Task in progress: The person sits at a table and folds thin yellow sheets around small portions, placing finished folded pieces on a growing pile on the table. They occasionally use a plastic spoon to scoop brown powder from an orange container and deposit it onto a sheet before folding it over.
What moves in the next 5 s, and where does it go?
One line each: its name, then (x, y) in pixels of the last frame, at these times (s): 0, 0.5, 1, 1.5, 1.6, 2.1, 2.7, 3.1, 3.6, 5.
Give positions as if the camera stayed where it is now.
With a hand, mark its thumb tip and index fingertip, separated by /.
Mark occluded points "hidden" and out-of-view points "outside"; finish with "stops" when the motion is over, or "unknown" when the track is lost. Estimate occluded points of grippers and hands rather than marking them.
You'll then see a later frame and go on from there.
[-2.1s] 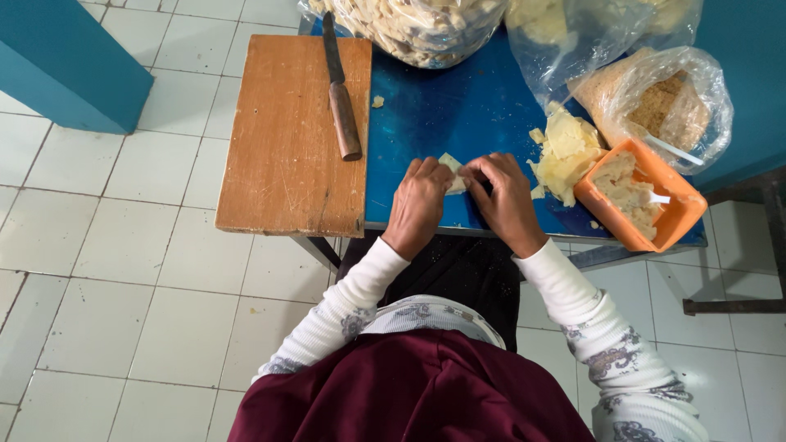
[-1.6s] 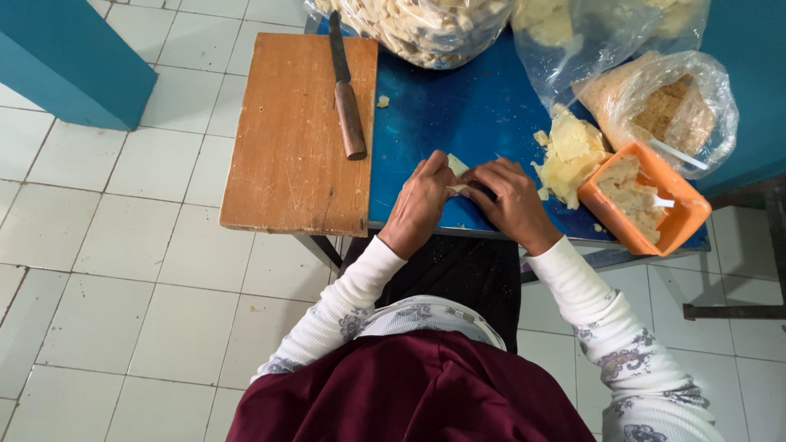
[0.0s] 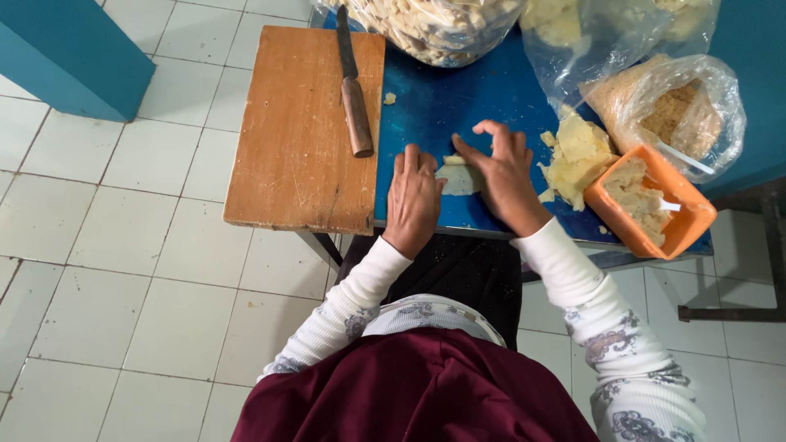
thin yellow pastry wrapper: (454, 160) (490, 117) hidden hidden hidden hidden hidden hidden hidden hidden
white plastic spoon: (682, 157) (682, 157) (672, 155) (665, 153) (666, 154) (664, 154) (657, 128) (674, 145) (683, 135) (521, 178)
left hand: (443, 182)/(434, 168) (444, 180)/(436, 172) (454, 174)/(454, 166) (448, 185)/(449, 165) (444, 186)/(446, 165) (435, 191)/(435, 158) (431, 194)/(426, 158) (430, 195)/(424, 160) (429, 197)/(422, 162) (447, 197)/(441, 166)
right hand: (476, 165)/(453, 142) (497, 110)/(502, 87) outside (684, 159)/(687, 160) (685, 162)/(688, 160) (683, 156)/(682, 157) (689, 154)/(685, 149) (695, 153)/(693, 154) (712, 158)/(708, 153) (562, 194)/(566, 195)

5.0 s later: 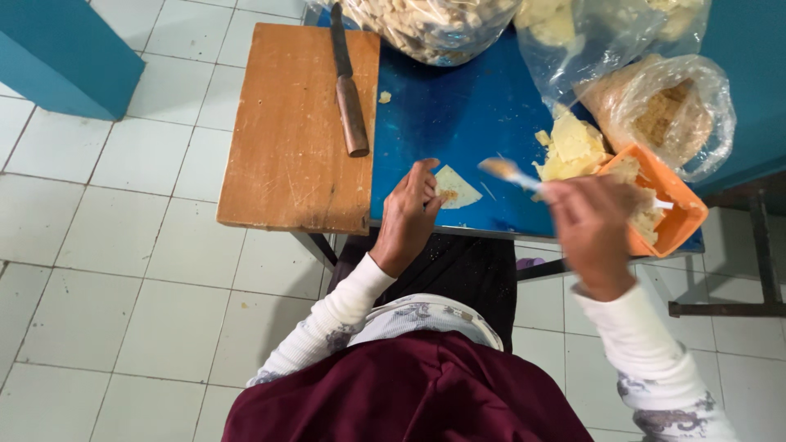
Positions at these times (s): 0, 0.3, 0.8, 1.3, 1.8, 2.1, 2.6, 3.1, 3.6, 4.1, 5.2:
thin yellow pastry wrapper: (453, 189) (453, 189) (453, 190) (449, 190) (449, 181) (450, 183) (450, 183) (448, 182) (444, 177) (439, 165) hidden
white plastic spoon: (516, 177) (677, 124) (658, 135) stops
left hand: (442, 197)/(436, 165) (447, 209)/(441, 172) (448, 213)/(445, 181) (452, 214)/(446, 184) (446, 192)/(442, 184) (439, 177)/(440, 179) (444, 184)/(438, 183) (438, 178)/(436, 178) (439, 175)/(439, 172) (426, 179)/(433, 161) (426, 173)/(426, 157)
right hand: (556, 193)/(561, 194) (696, 156)/(688, 154) (477, 194)/(479, 186) (466, 199)/(461, 185) (458, 179)/(459, 177) (457, 186)/(456, 180) (454, 194)/(458, 182) (453, 187)/(457, 176) (464, 189)/(454, 169) (471, 176)/(448, 154) unknown

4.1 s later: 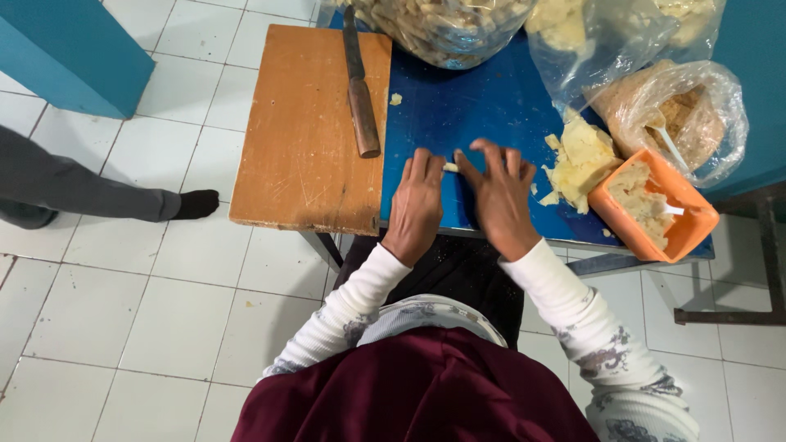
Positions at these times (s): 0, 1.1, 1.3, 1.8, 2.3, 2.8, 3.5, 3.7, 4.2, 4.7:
stack of yellow pastry sheets: hidden hidden hidden hidden hidden hidden (609, 106) (599, 105) (565, 119) (565, 119)
left hand: (433, 181)/(441, 163) (434, 176)/(434, 159) (442, 180)/(441, 165) (456, 189)/(454, 172) (461, 202)/(458, 180) (450, 198)/(450, 176) (490, 202)/(492, 181) (469, 195)/(470, 174) (465, 193)/(467, 175) (466, 199)/(469, 180)

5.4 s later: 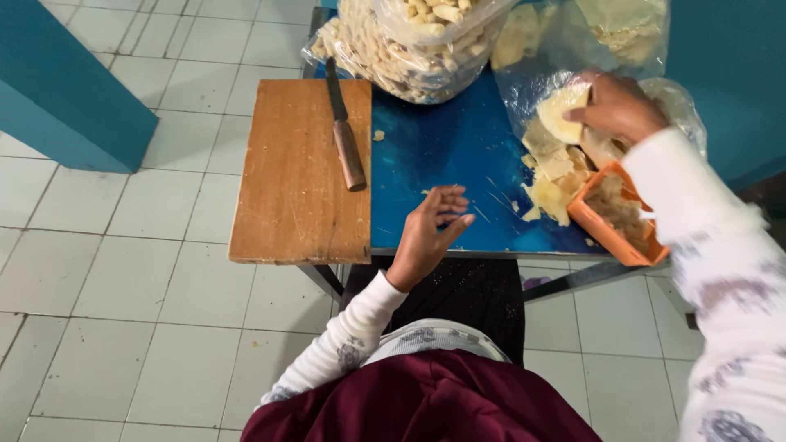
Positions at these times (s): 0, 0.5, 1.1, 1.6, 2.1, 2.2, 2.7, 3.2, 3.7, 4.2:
stack of yellow pastry sheets: (539, 139) (539, 139) (546, 131) (531, 72) stops
stack of yellow pastry sheets: (562, 113) (468, 195) (453, 207) (461, 206) (448, 209) (447, 210) (442, 216) (431, 213) (436, 212) (441, 218)
thin yellow pastry wrapper: hidden hidden hidden hidden hidden hidden hidden (491, 178) (463, 168) (463, 168)
left hand: (471, 218)/(461, 190) (450, 190)/(450, 192) (430, 203)/(439, 197) (440, 208)/(448, 202) (444, 214)/(441, 215) (444, 215)/(440, 216) (442, 216)/(438, 217) (410, 212)/(417, 211) (413, 206)/(421, 207) (454, 221)/(439, 206)
right hand: (552, 114)/(565, 75) (563, 128)/(551, 128) (526, 104)/(534, 97) (511, 165)/(513, 158) (456, 217)/(464, 210) (457, 213)/(463, 209) (458, 212)/(459, 211) (511, 169)/(507, 168) (465, 185)/(462, 173) (467, 214)/(465, 213)

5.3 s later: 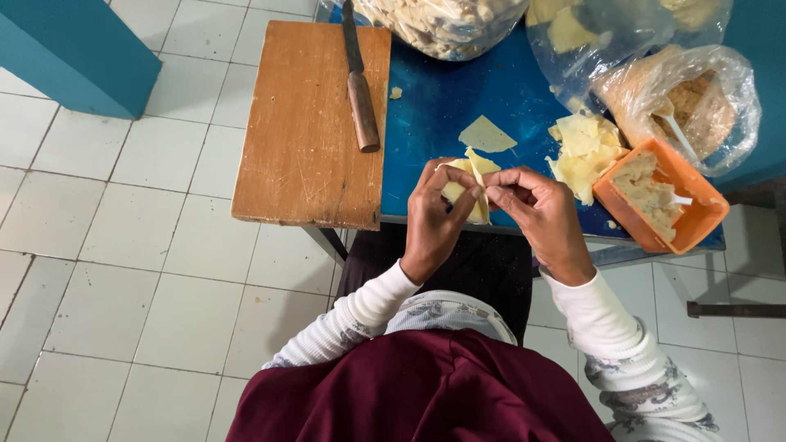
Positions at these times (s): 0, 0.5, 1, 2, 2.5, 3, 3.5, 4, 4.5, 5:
stack of yellow pastry sheets: (464, 187) (465, 183) (464, 184) (442, 189) (444, 193) (445, 188) (451, 197) (447, 197) (446, 202) (442, 195)
thin yellow pastry wrapper: (476, 169) (479, 171) (475, 174) (492, 184) (486, 129) (482, 142) stops
thin yellow pastry wrapper: hidden hidden hidden hidden hidden hidden (458, 178) (509, 169) (513, 104) (480, 153)
left hand: (478, 191)/(469, 185) (474, 187)/(465, 183) (482, 195)/(468, 191) (436, 186)/(427, 190) (423, 186)/(425, 187) (432, 187)/(429, 188) (436, 211)/(456, 186) (438, 202)/(426, 166) (437, 208)/(425, 188) (427, 199)/(424, 191)
right hand: (492, 185)/(486, 183) (487, 189)/(486, 185) (485, 192)/(483, 187) (512, 175)/(510, 170) (501, 123)/(499, 121) (483, 152)/(482, 143) (456, 194)/(466, 177) (525, 160)/(509, 156) (511, 124)/(512, 121) (487, 166)/(486, 161)

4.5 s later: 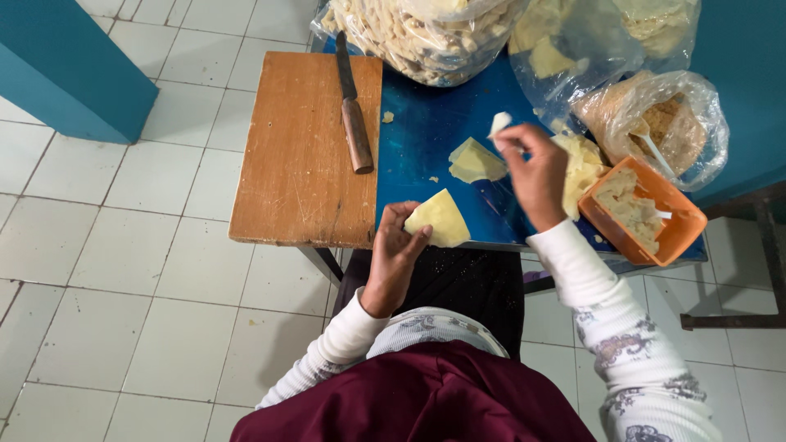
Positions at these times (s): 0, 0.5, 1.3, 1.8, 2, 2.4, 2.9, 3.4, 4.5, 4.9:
stack of yellow pastry sheets: (438, 220) (434, 213) (471, 207) (477, 219) (475, 219) (474, 214) (478, 222) stops
thin yellow pastry wrapper: (500, 125) (470, 172) (477, 173) stops
left hand: (430, 226)/(418, 207) (420, 217)/(417, 210) (461, 221)/(460, 214) (477, 234)/(467, 216) (473, 224)/(465, 211) (465, 216)/(468, 209) (479, 231)/(474, 213) (482, 236)/(472, 219) (467, 234)/(465, 230) (472, 237)/(467, 230)
right hand: (499, 145)/(500, 142) (477, 185)/(476, 180) (473, 228)/(480, 219) (489, 222)/(486, 222) (489, 227)/(482, 215) (489, 231)/(494, 203) (503, 228)/(498, 208) (495, 234)/(488, 228) (495, 236)/(489, 240) (488, 237)/(485, 240)

